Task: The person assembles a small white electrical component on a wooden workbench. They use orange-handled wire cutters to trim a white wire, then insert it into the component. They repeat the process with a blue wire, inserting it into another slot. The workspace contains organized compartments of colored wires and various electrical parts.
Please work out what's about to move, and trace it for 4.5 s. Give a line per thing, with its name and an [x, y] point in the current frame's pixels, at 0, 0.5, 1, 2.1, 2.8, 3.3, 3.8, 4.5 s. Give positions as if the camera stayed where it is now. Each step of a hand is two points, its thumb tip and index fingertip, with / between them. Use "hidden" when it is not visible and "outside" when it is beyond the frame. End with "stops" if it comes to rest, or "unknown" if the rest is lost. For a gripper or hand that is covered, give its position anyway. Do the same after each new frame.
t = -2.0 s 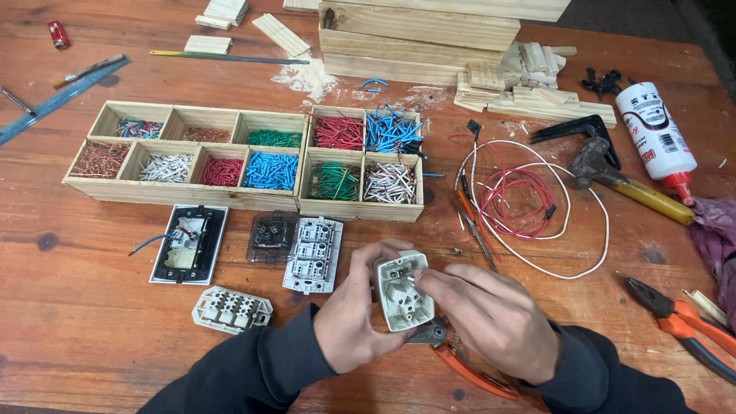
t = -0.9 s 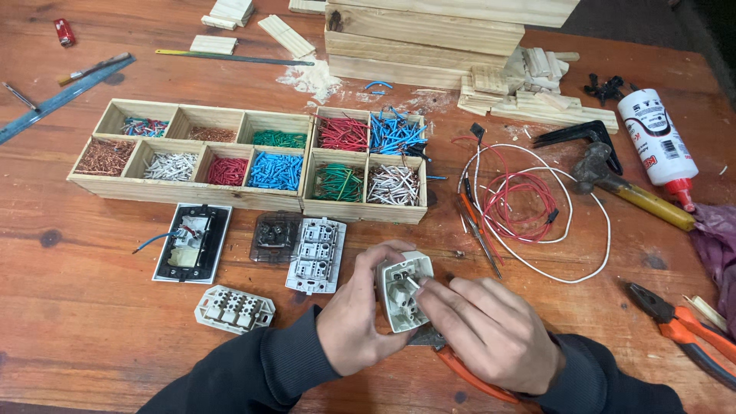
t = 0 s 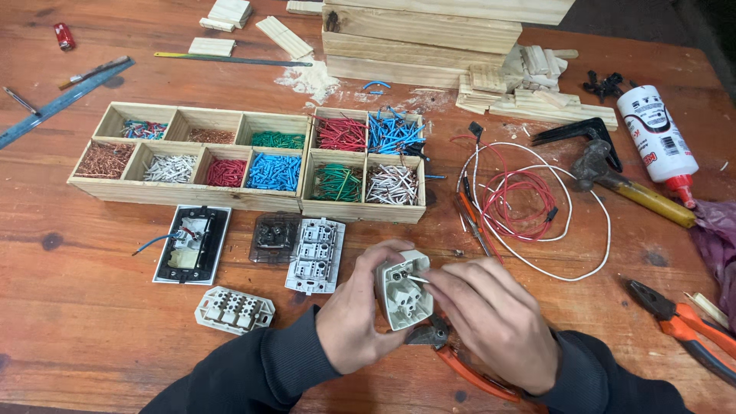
white plastic socket housing: [405, 291] [405, 291] [407, 296] [397, 275] stops
short white wire piece: [419, 279] [412, 278] [413, 282] [412, 288] [414, 320] [417, 314] [415, 319] [411, 296]
left hand: [421, 323]/[402, 257] [422, 327]/[404, 257] [421, 333]/[403, 257] [404, 296]/[400, 290] [407, 319]/[406, 326] [405, 314]/[407, 319] [405, 324]/[409, 324] [401, 298]/[395, 284]
right hand: [436, 291]/[430, 276] [427, 294]/[423, 282] [432, 306]/[422, 293] [419, 289]/[413, 288] [419, 312]/[413, 321] [419, 304]/[413, 314] [418, 307]/[412, 319] [421, 294]/[411, 294]

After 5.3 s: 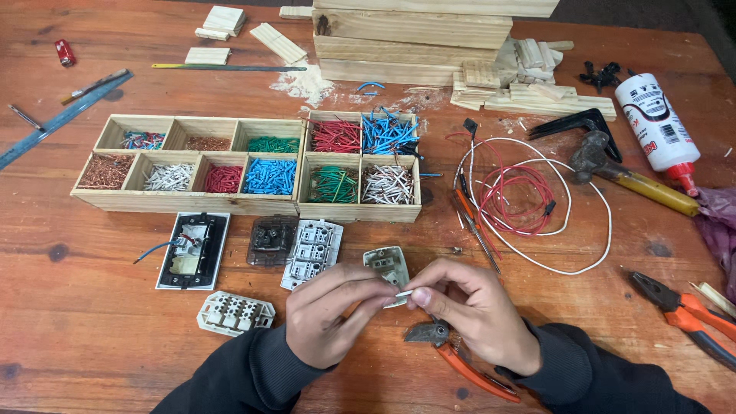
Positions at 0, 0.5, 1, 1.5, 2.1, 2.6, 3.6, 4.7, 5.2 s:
white plastic socket housing: [388, 274] [388, 274] [388, 274] [388, 274] [389, 277] [399, 278] [410, 300] [412, 309] [411, 311]
short white wire piece: [405, 294] [404, 299] [404, 299] [412, 281] [414, 257] [410, 271] [426, 280] [421, 287] [422, 291]
left hand: [389, 295]/[394, 288] [385, 299]/[392, 292] [386, 297]/[392, 294] [395, 300]/[388, 264] [389, 306]/[379, 244] [397, 310]/[397, 247] [413, 343]/[408, 260] [413, 366]/[406, 266] [412, 368]/[407, 267]
right hand: [415, 295]/[406, 295] [415, 298]/[406, 299] [414, 299]/[406, 299] [424, 283]/[414, 281] [426, 255]/[418, 252] [425, 272]/[413, 262] [444, 276]/[428, 269] [437, 299]/[432, 281] [435, 302]/[431, 282]

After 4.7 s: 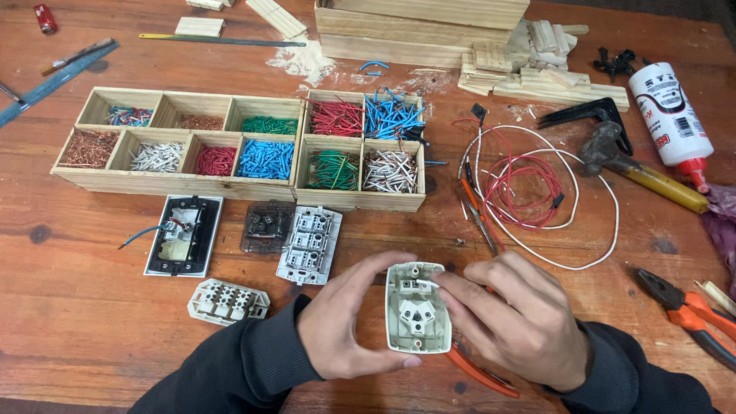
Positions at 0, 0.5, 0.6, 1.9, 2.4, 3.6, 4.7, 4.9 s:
short white wire piece: [427, 283] [427, 286] [428, 286] [428, 281] [423, 285] [428, 289] [436, 295] [433, 293]
left hand: [415, 364]/[410, 259] [414, 366]/[411, 260] [414, 365]/[412, 260] [418, 347]/[402, 256] [418, 351]/[405, 258] [418, 356]/[409, 260] [416, 366]/[427, 268] [416, 365]/[424, 266]
right hand: [443, 296]/[438, 277] [441, 299]/[437, 278] [441, 301]/[437, 278] [434, 297]/[445, 290] [431, 305]/[437, 292] [447, 317]/[445, 303] [475, 304]/[450, 289] [448, 303]/[441, 285]

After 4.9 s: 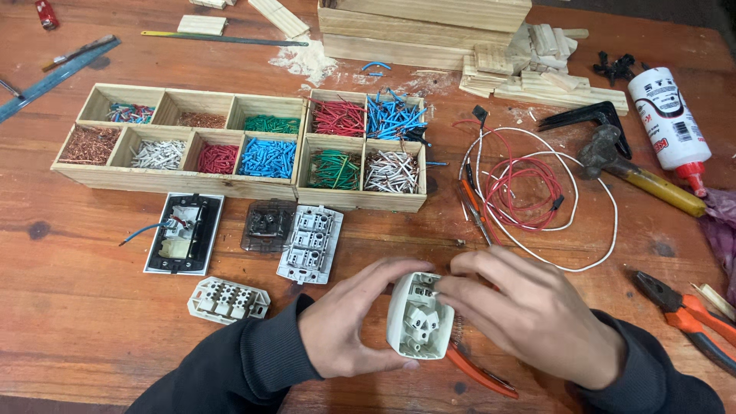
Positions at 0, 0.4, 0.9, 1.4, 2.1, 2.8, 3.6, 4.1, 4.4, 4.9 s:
white plastic socket housing: [421, 316] [421, 317] [418, 310] [415, 301] [415, 298] [410, 298] [414, 276] stops
short white wire piece: [435, 293] [433, 289] [431, 284] [429, 279] hidden hidden [413, 256] hidden hidden hidden
left hand: [417, 365]/[426, 266] [418, 361]/[428, 269] [419, 346]/[427, 265] [419, 340]/[421, 257] [423, 333]/[421, 258] [419, 324]/[416, 255] [420, 321]/[404, 243] [418, 314]/[400, 246] stops
right hand: [450, 303]/[442, 285] [464, 303]/[441, 288] [442, 302]/[439, 285] [433, 289]/[434, 267] [435, 288]/[438, 286] [426, 288]/[434, 287] [425, 264]/[424, 247] [411, 256]/[415, 257] [408, 250]/[411, 257] [406, 250]/[411, 260]

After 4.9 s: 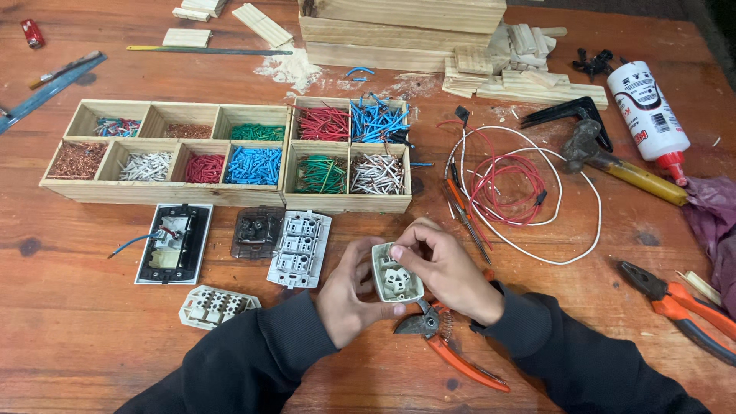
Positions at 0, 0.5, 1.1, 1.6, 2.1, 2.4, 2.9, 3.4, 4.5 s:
right hand: [392, 249]/[397, 260] [394, 244]/[389, 240] [405, 249]/[400, 243] [398, 258]/[398, 251] [406, 247]/[395, 236] [413, 236]/[407, 233] [404, 259]/[402, 249] [406, 266]/[394, 260] [424, 250]/[404, 251]

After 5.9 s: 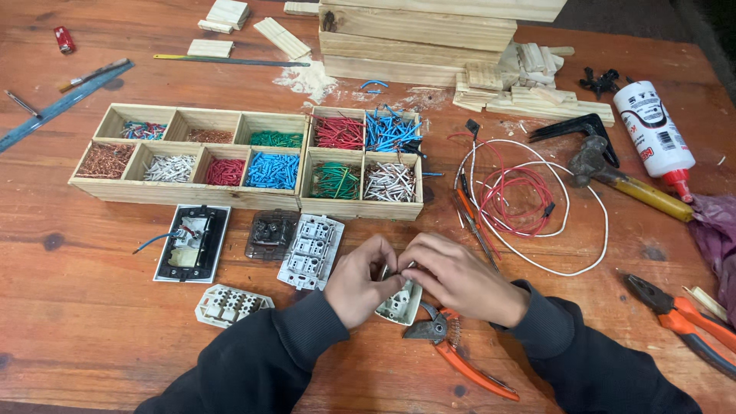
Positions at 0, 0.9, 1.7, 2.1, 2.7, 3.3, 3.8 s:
white plastic socket housing: [399, 297] [397, 295] [397, 292] [393, 289] [394, 268] stops
short white wire piece: [408, 266] [405, 271] [408, 266] [398, 262] [394, 241] stops
left hand: [402, 279]/[393, 271] [401, 282]/[388, 254] [401, 279]/[386, 253] [394, 279]/[383, 253] [387, 276]/[383, 238] [393, 277]/[375, 230] [391, 274]/[375, 231]
right hand: [408, 273]/[400, 268] [411, 257]/[410, 271] [407, 252]/[411, 261] [398, 309]/[413, 250] [404, 304]/[405, 238] [404, 296]/[408, 236] [419, 182]/[414, 170]

